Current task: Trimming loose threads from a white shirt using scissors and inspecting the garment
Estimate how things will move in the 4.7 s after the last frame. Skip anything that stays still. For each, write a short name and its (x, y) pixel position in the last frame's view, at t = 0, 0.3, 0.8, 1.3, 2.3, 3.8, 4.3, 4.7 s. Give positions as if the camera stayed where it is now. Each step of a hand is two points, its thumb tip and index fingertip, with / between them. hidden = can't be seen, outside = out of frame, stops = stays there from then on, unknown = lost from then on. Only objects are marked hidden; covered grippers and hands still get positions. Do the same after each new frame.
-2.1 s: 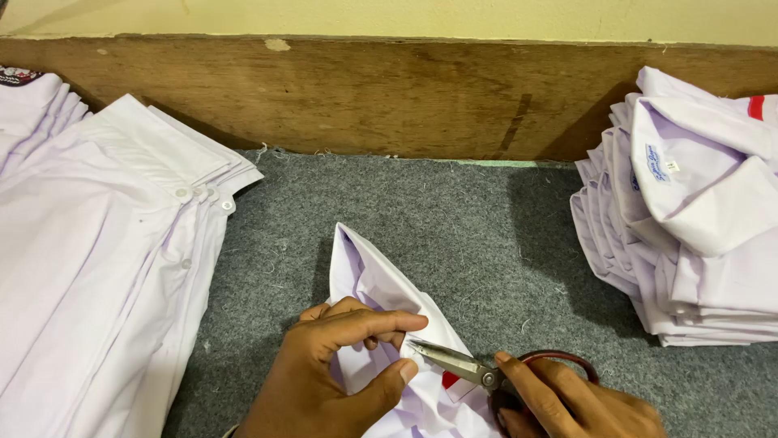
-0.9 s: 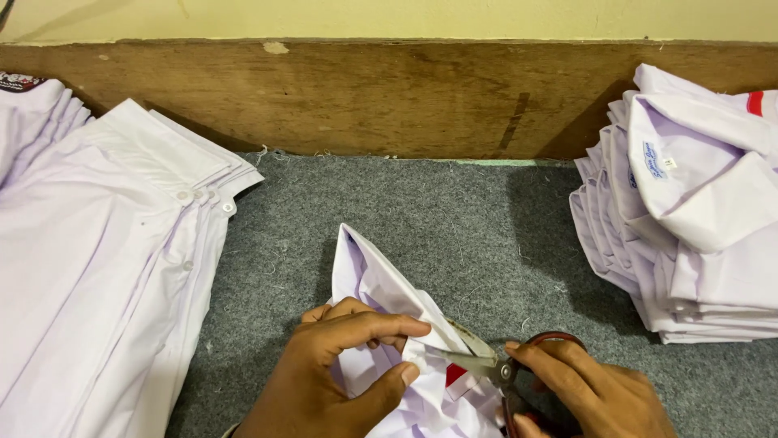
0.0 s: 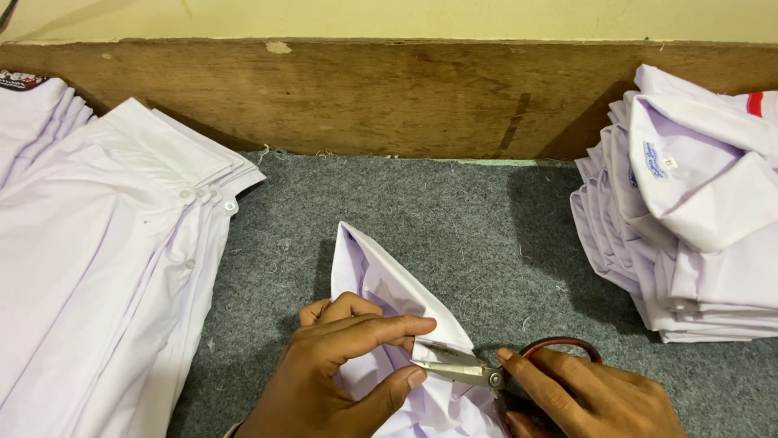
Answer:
left hand: (423, 382)/(432, 325) (421, 377)/(433, 325) (409, 375)/(441, 345) (411, 380)/(443, 356) (409, 385)/(446, 361) (415, 387)/(447, 353) stops
right hand: (510, 397)/(506, 351) (517, 396)/(508, 356) (511, 400)/(500, 361) (511, 407)/(498, 366) (512, 406)/(502, 369) stops

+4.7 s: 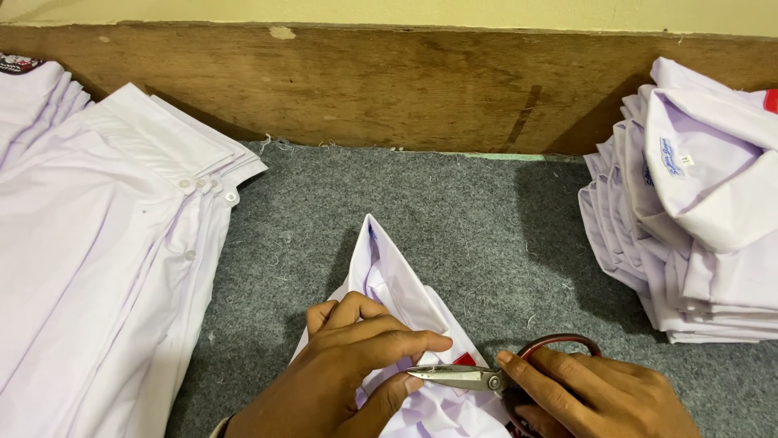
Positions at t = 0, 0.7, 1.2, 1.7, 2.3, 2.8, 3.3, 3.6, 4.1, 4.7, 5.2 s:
red-handled scissors: (503, 383) (506, 377) (505, 374) (500, 371) (492, 365) (490, 367) (490, 367) (562, 306) (559, 293) (560, 301) (560, 301)
white shirt with red patch: (408, 355) (412, 354) (412, 355) (414, 356) (416, 359) (415, 363) (412, 364) (395, 367) (395, 367) (395, 369) (409, 364)
left hand: (420, 384)/(450, 347) (413, 378)/(422, 353) (396, 350)/(406, 347) (396, 346)/(406, 348) (398, 342)/(403, 337) (399, 347)/(408, 346) (393, 346)/(400, 344) (282, 253)/(293, 256) (342, 286)/(344, 275) (430, 379)/(420, 355) (409, 352)/(406, 353)
right hand: (520, 400)/(508, 362) (516, 401)/(505, 355) (512, 400)/(507, 353) (505, 395)/(502, 350) (499, 388)/(492, 341) (495, 386)/(489, 342) (498, 386)/(490, 343) (554, 341)/(567, 281) (540, 326)/(558, 282) (436, 369)/(432, 338) (436, 365)/(437, 337)

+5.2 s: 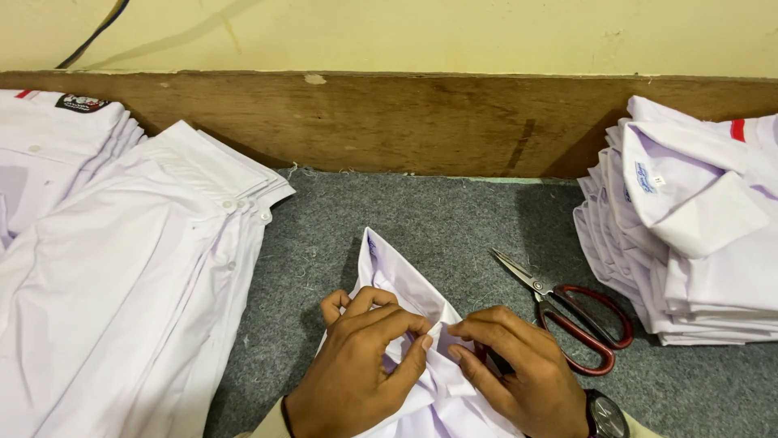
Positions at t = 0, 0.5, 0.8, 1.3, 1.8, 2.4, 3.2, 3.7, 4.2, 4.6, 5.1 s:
red-handled scissors: (559, 304) (559, 304) (559, 304) (559, 304) (559, 304) (559, 304) (558, 303) (552, 298) (502, 335) (493, 331) (481, 333)
left hand: (428, 343)/(425, 344) (443, 355)/(442, 351) (438, 353)/(440, 351) (424, 342)/(426, 332) (415, 342)/(440, 325) (420, 323)/(419, 338) (408, 320)/(412, 329) (403, 314)/(407, 316) (397, 310)/(405, 313) (395, 313)/(404, 320) (393, 315)/(402, 325)
right hand: (451, 355)/(451, 331) (452, 361)/(458, 350) (460, 359)/(464, 350) (463, 351)/(457, 338) (450, 356)/(446, 325) (450, 356)/(442, 328) (553, 327)/(550, 290) (548, 321)/(560, 291) (510, 367)/(490, 315) (499, 358)/(488, 308) (488, 359)/(479, 309)

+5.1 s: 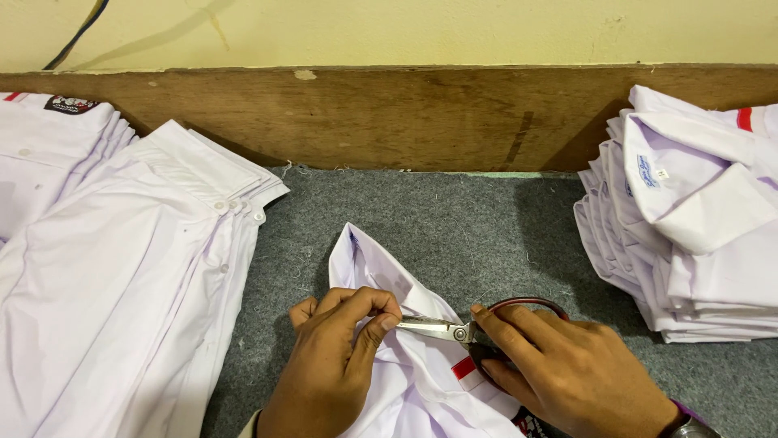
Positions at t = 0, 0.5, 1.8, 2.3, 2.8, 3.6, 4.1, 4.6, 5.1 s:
red-handled scissors: (475, 337) (476, 338) (466, 338) (462, 341) (483, 332) (503, 240) stops
left hand: (385, 319)/(395, 330) (390, 334)/(398, 322) (393, 326)/(403, 328) (393, 329)/(405, 332) (341, 287)/(354, 292) (354, 286)/(336, 253) (295, 289)/(324, 282) (277, 278)/(278, 271) (298, 286)/(308, 278)
right hand: (484, 363)/(474, 312) (482, 364)/(477, 313) (465, 366)/(467, 315) (465, 367)/(464, 315) (477, 365)/(484, 306) (456, 313)/(451, 279) (520, 239)/(510, 235) (539, 264)/(526, 277) (480, 271)/(485, 277)

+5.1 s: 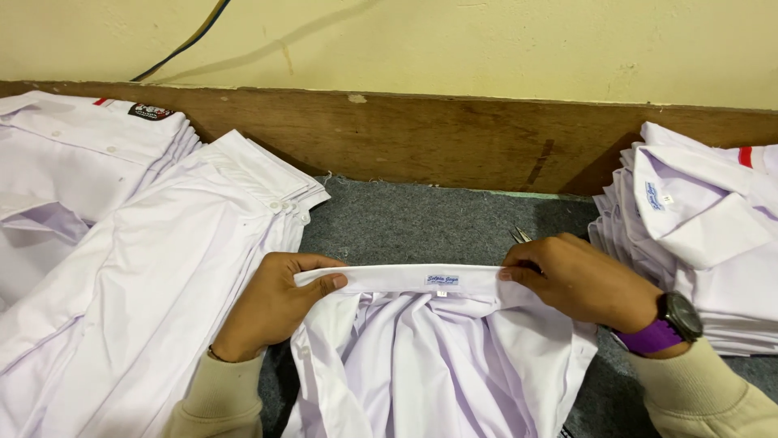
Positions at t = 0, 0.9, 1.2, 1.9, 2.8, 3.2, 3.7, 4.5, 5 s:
left hand: (345, 276)/(352, 271) (343, 271)/(349, 262) (335, 262)/(347, 254) (335, 257)/(344, 259) (422, 310)/(425, 286) (412, 311)/(404, 312) (388, 298)/(364, 308) (379, 288)/(354, 305) (379, 287)/(355, 312)
right hand: (503, 275)/(507, 281) (500, 280)/(510, 291) (502, 268)/(543, 284) (500, 267)/(532, 283) (442, 313)/(432, 295) (443, 315)/(441, 311) (460, 295)/(497, 299) (460, 285)/(493, 300) (461, 285)/(495, 301)

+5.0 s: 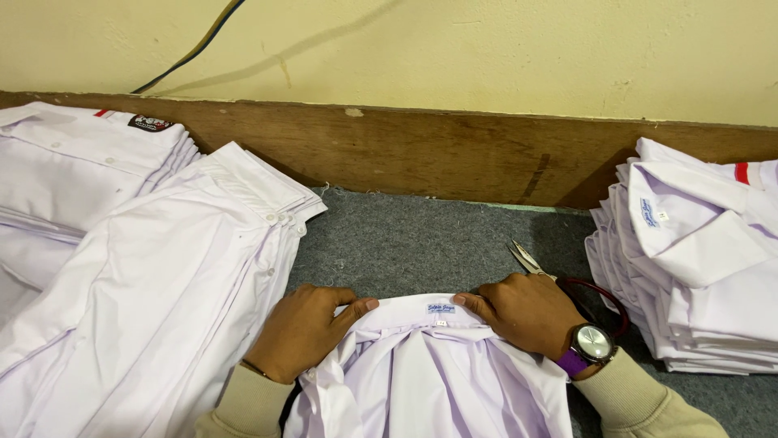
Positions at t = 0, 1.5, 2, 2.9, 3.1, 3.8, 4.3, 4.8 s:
white shirt with red patch: (428, 371) (428, 369) (429, 365) (429, 360) (427, 356) (441, 349) (450, 347) (456, 344)
left hand: (375, 302)/(351, 327) (371, 308)/(360, 307) (355, 290)/(358, 297) (343, 280)/(348, 277) (329, 266)/(341, 266) (308, 253)/(323, 249) (315, 257)/(330, 260) (323, 265)/(328, 258)
right hand: (458, 300)/(493, 316) (458, 301)/(492, 317) (467, 296)/(507, 303) (474, 294)/(500, 300) (479, 291)/(507, 303) (555, 286)/(563, 310) (570, 274)/(615, 303) (591, 264)/(585, 274)

